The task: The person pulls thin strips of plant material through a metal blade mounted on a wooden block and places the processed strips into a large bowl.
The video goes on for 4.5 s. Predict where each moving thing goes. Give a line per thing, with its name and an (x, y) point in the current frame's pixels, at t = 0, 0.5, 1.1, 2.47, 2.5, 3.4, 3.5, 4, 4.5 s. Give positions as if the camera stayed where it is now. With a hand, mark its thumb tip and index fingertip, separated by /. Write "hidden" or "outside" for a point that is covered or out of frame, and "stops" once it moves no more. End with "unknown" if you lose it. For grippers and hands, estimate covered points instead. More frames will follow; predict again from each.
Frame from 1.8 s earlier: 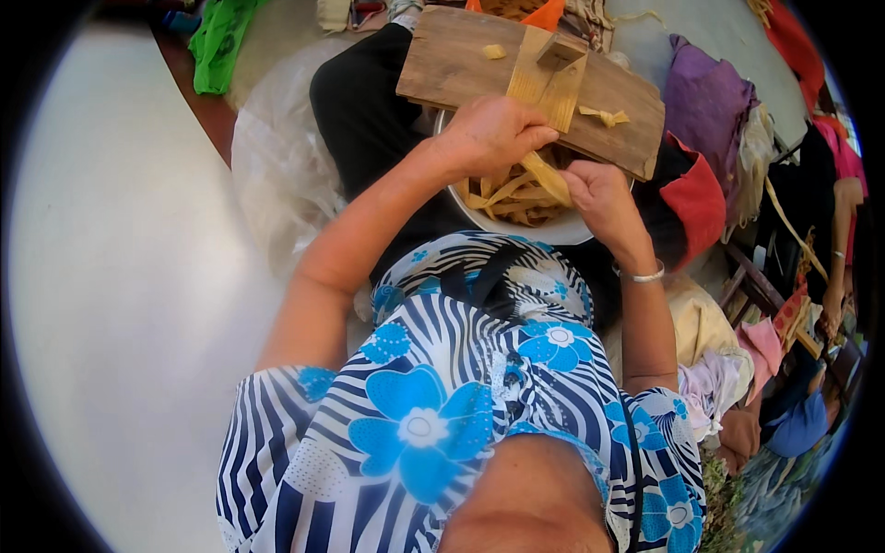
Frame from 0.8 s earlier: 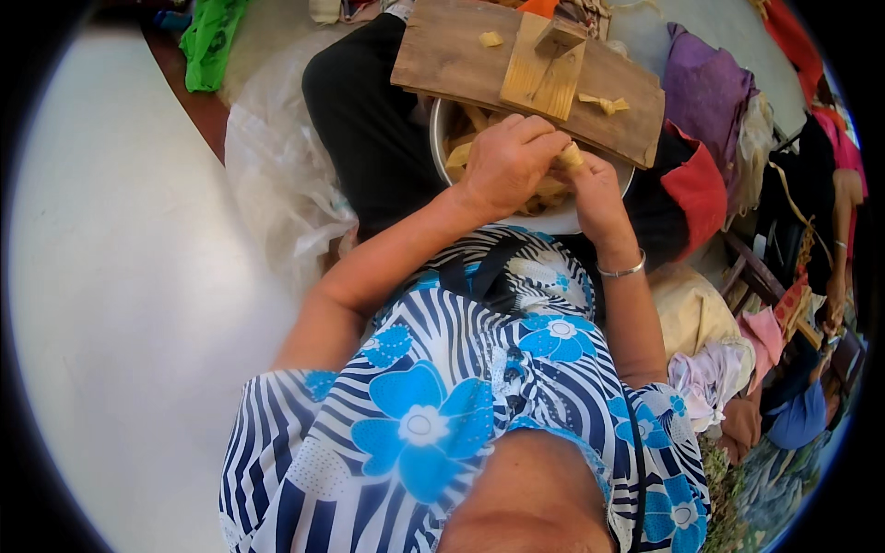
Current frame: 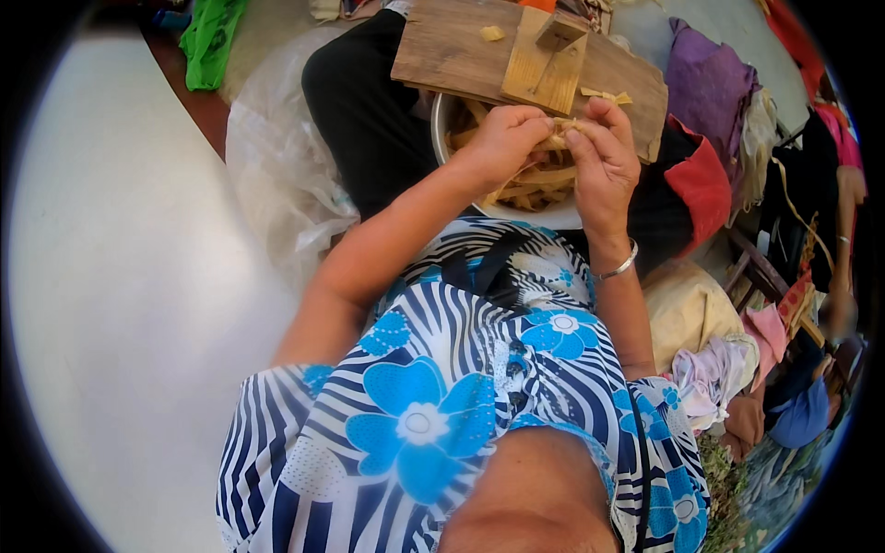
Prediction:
short yellow strip: (560, 133) (571, 135) (567, 128) (558, 114) (553, 120) (569, 128) (567, 138) (559, 145) (567, 133)
left hand: (552, 130)/(549, 145) (545, 142)/(544, 132) (548, 127)/(544, 135) (550, 101)/(541, 113) (546, 104)/(535, 114) (541, 138)/(549, 125) (547, 142)/(560, 124) (544, 143)/(563, 106) (562, 133)/(558, 127)
right hand: (576, 134)/(574, 124) (588, 116)/(581, 98) (578, 139)/(566, 124) (560, 105)/(563, 109) (560, 111)/(563, 116) (566, 127)/(559, 141) (560, 140)/(549, 150) (553, 144)/(546, 130) (564, 141)/(560, 144)

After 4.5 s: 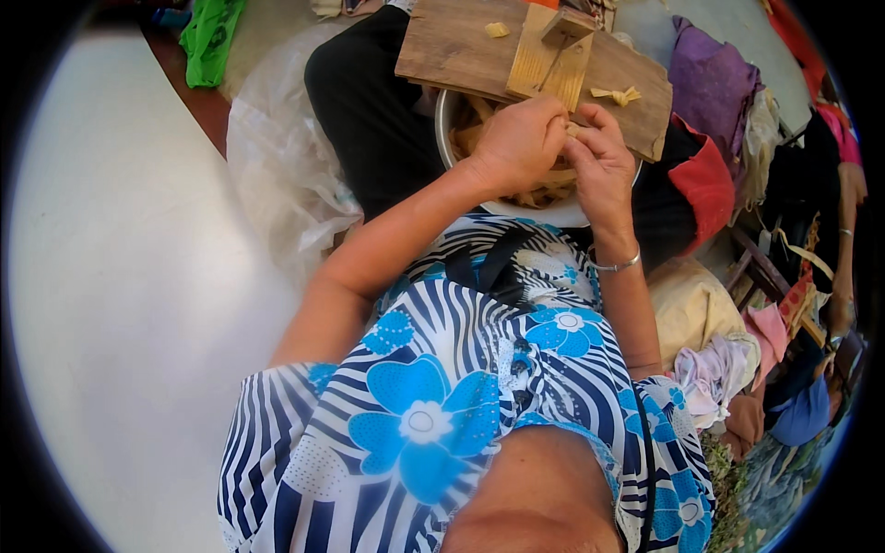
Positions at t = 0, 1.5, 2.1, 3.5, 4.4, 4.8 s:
short yellow strip: (571, 130) (556, 76) (516, 143) (564, 129) (557, 138) (548, 127)
left hand: (566, 130)/(562, 124) (528, 58)/(525, 59) (499, 47)/(511, 56) (538, 133)/(532, 125) (554, 138)/(549, 131) (539, 125)/(541, 115)
right hand: (568, 138)/(564, 140) (589, 97)/(593, 98) (533, 157)/(524, 127) (561, 133)/(551, 128) (563, 121)/(556, 117) (547, 133)/(537, 122)

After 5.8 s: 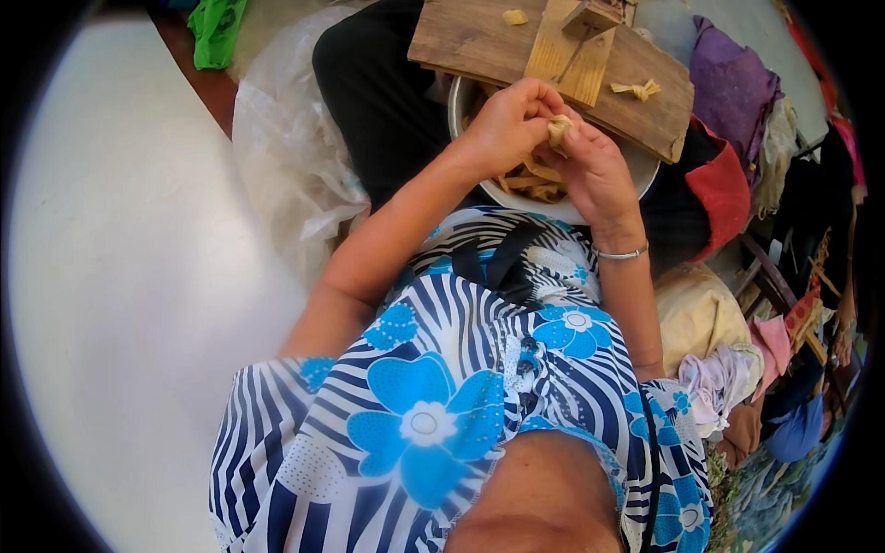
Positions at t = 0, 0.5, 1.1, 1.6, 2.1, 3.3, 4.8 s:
short yellow strip: (559, 130) (562, 126) (572, 132) (586, 109) (573, 65) hidden hidden
long yellow strip: hidden hidden hidden hidden hidden (512, 115) (501, 265)
left hand: (555, 124)/(558, 107) (554, 141)/(557, 129) (540, 124)/(548, 130) (568, 107)/(565, 100) (551, 57)/(556, 57) (521, 147)/(518, 139) (451, 264)/(442, 251)
right hand: (570, 128)/(545, 108) (571, 141)/(563, 128) (617, 143)/(616, 132) (606, 118)/(604, 116) (604, 71)/(598, 70) unknown

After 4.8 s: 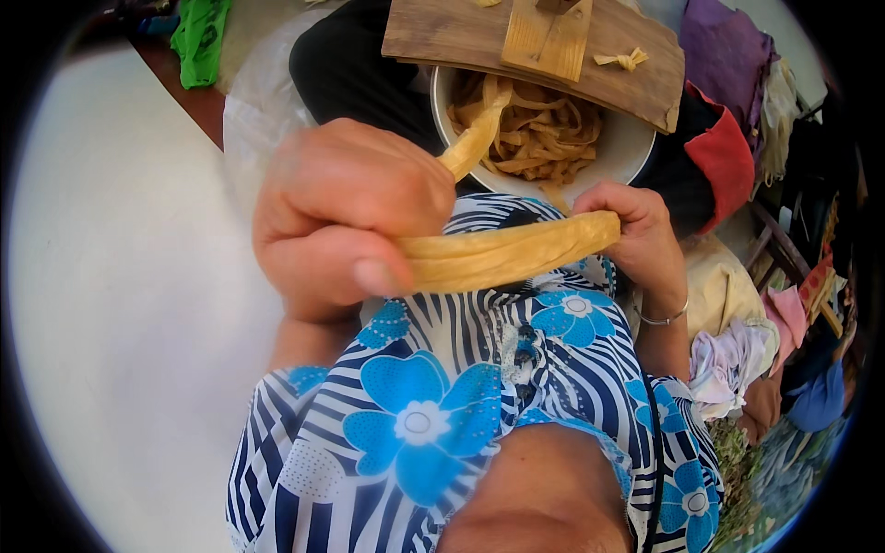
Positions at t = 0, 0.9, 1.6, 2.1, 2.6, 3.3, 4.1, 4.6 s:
long yellow strip: (484, 257) (439, 162) (565, 158) (496, 114) (470, 112) (470, 125) (473, 113) (472, 103)
left hand: (389, 276)/(406, 254) (605, 182)/(611, 156) (593, 111)/(573, 117) (610, 120)/(614, 118) (568, 115)/(576, 108) (568, 120)/(574, 108) (584, 87)/(573, 81) (579, 75)/(581, 86)
right hand: (576, 234)/(578, 222) (614, 168)/(620, 147) (573, 179)/(565, 185) (608, 83)/(606, 60) (592, 104)/(574, 122) (597, 111)/(587, 112) (610, 97)/(601, 80) (591, 97)/(586, 90)

